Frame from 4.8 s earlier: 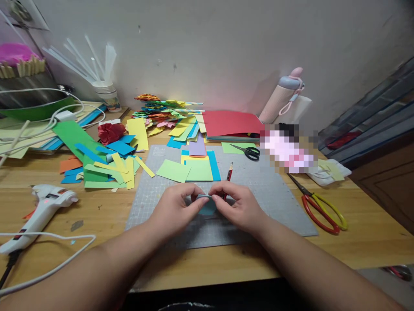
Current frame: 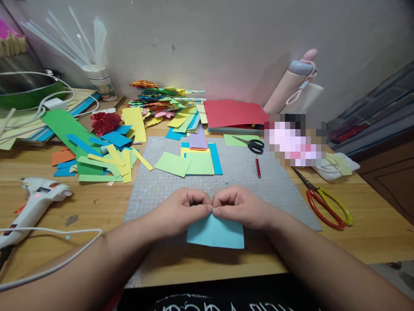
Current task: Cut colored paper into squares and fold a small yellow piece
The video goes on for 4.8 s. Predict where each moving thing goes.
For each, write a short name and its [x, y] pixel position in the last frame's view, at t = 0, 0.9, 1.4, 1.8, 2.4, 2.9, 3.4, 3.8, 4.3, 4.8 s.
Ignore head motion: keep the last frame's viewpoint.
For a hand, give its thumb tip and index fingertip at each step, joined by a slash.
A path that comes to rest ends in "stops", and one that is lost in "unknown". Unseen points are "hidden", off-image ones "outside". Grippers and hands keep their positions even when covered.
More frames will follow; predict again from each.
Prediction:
light blue paper piece: [215, 230] [208, 187] [206, 187] [206, 186] [216, 180] [205, 204] [206, 204] [206, 204] [215, 179] [196, 163]
light blue paper piece: hidden hidden hidden hidden [169, 160] [123, 166] stops
light green paper rectangle: [172, 164] [172, 164] [172, 164] [172, 164] [172, 164] [172, 164] [176, 164] [151, 181] [163, 178] [178, 221]
left hand: [212, 211]/[209, 220] [193, 174]/[186, 187] [194, 174]/[186, 187] [195, 171]/[187, 185] [162, 145]/[160, 159] [123, 160]/[119, 162] [172, 169]/[174, 157] [163, 168]/[154, 180] [145, 177]/[155, 165] [159, 208]/[169, 206]
right hand: [213, 214]/[222, 219] [221, 172]/[229, 186] [220, 172]/[225, 186] [219, 169]/[223, 184] [225, 165]/[228, 179] [210, 192]/[220, 198] [210, 192]/[218, 198] [210, 192]/[219, 198] [222, 169]/[218, 168] [201, 155]/[209, 161]

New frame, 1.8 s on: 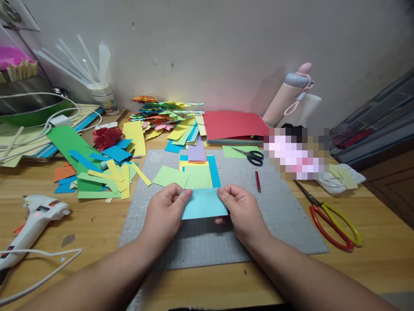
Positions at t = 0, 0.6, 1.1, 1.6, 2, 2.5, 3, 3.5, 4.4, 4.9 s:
light blue paper piece: [204, 204] [215, 196] [204, 222] [205, 222] [205, 222] [214, 195] [195, 177] stops
light blue paper piece: hidden [165, 182] [122, 184] stops
light green paper rectangle: [170, 176] [170, 176] [170, 176] [175, 179] [147, 204] [160, 198] [174, 246] [163, 237] [209, 155] [206, 150]
left hand: [193, 190]/[185, 204] [159, 165]/[158, 178] [122, 177]/[119, 179] [171, 185]/[173, 172] [160, 190]/[151, 202] [141, 198]/[153, 184] [155, 231]/[166, 227] [148, 234]/[150, 217] [175, 148]/[172, 141] [191, 139]/[188, 132]
right hand: [217, 188]/[221, 202] [223, 183]/[227, 197] [209, 210]/[219, 216] [208, 210]/[217, 217] [208, 210]/[218, 217] [220, 187]/[217, 184] [199, 171]/[208, 177] [177, 221]/[182, 220] [216, 159]/[218, 153] [214, 154]/[212, 147]

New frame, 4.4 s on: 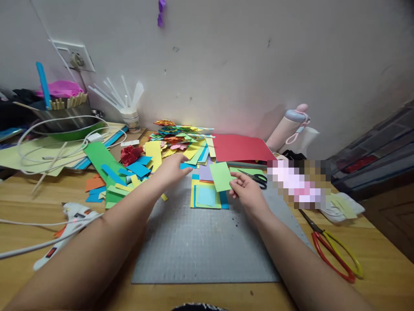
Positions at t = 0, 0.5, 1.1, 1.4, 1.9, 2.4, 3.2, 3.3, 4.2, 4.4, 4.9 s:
red pencil: hidden hidden hidden hidden hidden hidden hidden [263, 193] [192, 228] [188, 232] [193, 235]
light green paper rectangle: [221, 176] [217, 168] hidden hidden hidden hidden hidden hidden hidden hidden hidden
purple paper rectangle: hidden hidden hidden [204, 161] [204, 161] [206, 159] [204, 224] [189, 242] [161, 254] [160, 253] [164, 251]
stack of yellow, green and blue paper offcuts: [197, 151] [202, 149] [201, 148] [200, 145] [200, 146] [201, 143] [199, 154] stops
left hand: [192, 168]/[190, 161] [204, 159]/[201, 152] [206, 160]/[200, 156] [197, 156]/[195, 151] [195, 153]/[193, 149] [198, 153]/[197, 148] [197, 202]/[205, 197] [180, 224]/[183, 228] [143, 280]/[153, 261] [136, 297]/[147, 271] [135, 304]/[144, 276]
right hand: [228, 181]/[229, 175] [224, 175]/[222, 167] [202, 152]/[201, 152] [204, 152]/[204, 151] [204, 158]/[204, 153] [224, 174]/[214, 173] [255, 211]/[238, 200] [265, 199]/[258, 193] [167, 244]/[179, 242] [164, 241]/[173, 237] [167, 241]/[177, 240]

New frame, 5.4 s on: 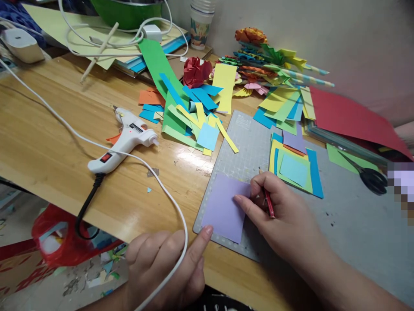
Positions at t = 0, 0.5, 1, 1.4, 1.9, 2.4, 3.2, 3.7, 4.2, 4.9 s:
red pencil: [268, 201] [265, 202] [266, 201] [265, 202] [284, 197] [231, 184] [241, 193] [241, 192] [257, 168] [275, 260]
purple paper rectangle: [226, 206] [225, 207] [225, 207] [225, 208] [226, 207] [225, 223] [218, 206] [219, 210] [226, 208] [225, 204]
left hand: [190, 249]/[207, 231] [188, 247]/[207, 231] [189, 246]/[208, 231] [193, 248]/[207, 231] [226, 266]/[216, 236] [227, 254]/[213, 237] [222, 248]/[215, 231] [222, 248]/[217, 232] [212, 239]/[212, 239] [213, 250]/[228, 237]
right hand: [239, 199]/[254, 203] [239, 198]/[253, 202] [238, 197]/[252, 200] [238, 197]/[254, 201] [258, 182]/[248, 180] [217, 187]/[215, 187] [219, 193]/[227, 199] [221, 191]/[229, 197] [245, 163]/[243, 166] [251, 254]/[249, 260]

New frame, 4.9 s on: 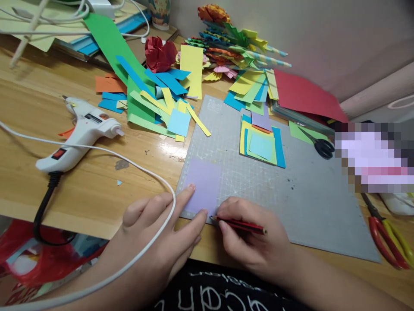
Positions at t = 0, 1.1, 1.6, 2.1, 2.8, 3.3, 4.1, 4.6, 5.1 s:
red pencil: [241, 225] [239, 220] [239, 221] [238, 220] [226, 157] [404, 260] [327, 196] [319, 193] [320, 229]
purple paper rectangle: [201, 187] [202, 186] [202, 187] [201, 187] [200, 190] [301, 220] [295, 198] [296, 197] [300, 196]
left hand: [189, 229]/[203, 215] [193, 228]/[203, 212] [192, 226]/[203, 211] [192, 227]/[204, 213] [189, 232]/[207, 217] [257, 202]/[262, 207] [274, 196]/[278, 202] [278, 201]/[286, 206] [277, 202]/[281, 207]
right hand: [221, 225]/[219, 229] [221, 221]/[220, 227] [221, 221]/[217, 227] [221, 222]/[217, 228] [210, 169]/[214, 156] [344, 253]/[375, 296] [303, 200]/[310, 199] [298, 198]/[302, 195] [311, 231]/[300, 226]

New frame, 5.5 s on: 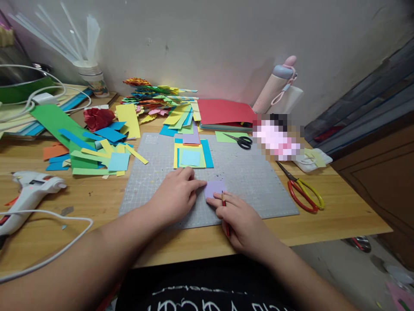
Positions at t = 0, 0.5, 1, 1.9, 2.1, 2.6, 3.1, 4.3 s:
red pencil: [225, 214] [225, 214] [223, 212] [221, 217] [224, 214] [236, 220] [254, 219] [239, 188]
left hand: [196, 189]/[208, 184] [194, 189]/[207, 183] [197, 190]/[205, 192] [208, 193]/[203, 194] [209, 194]/[203, 194] [209, 194]/[203, 194] [209, 194]/[202, 194] [212, 191]/[210, 193]
right hand: [227, 218]/[215, 222] [227, 222]/[216, 224] [225, 220]/[216, 224] [226, 222]/[216, 227] [223, 222]/[216, 221] [235, 221]/[219, 206] [248, 220]/[235, 206] [227, 193]/[228, 200]

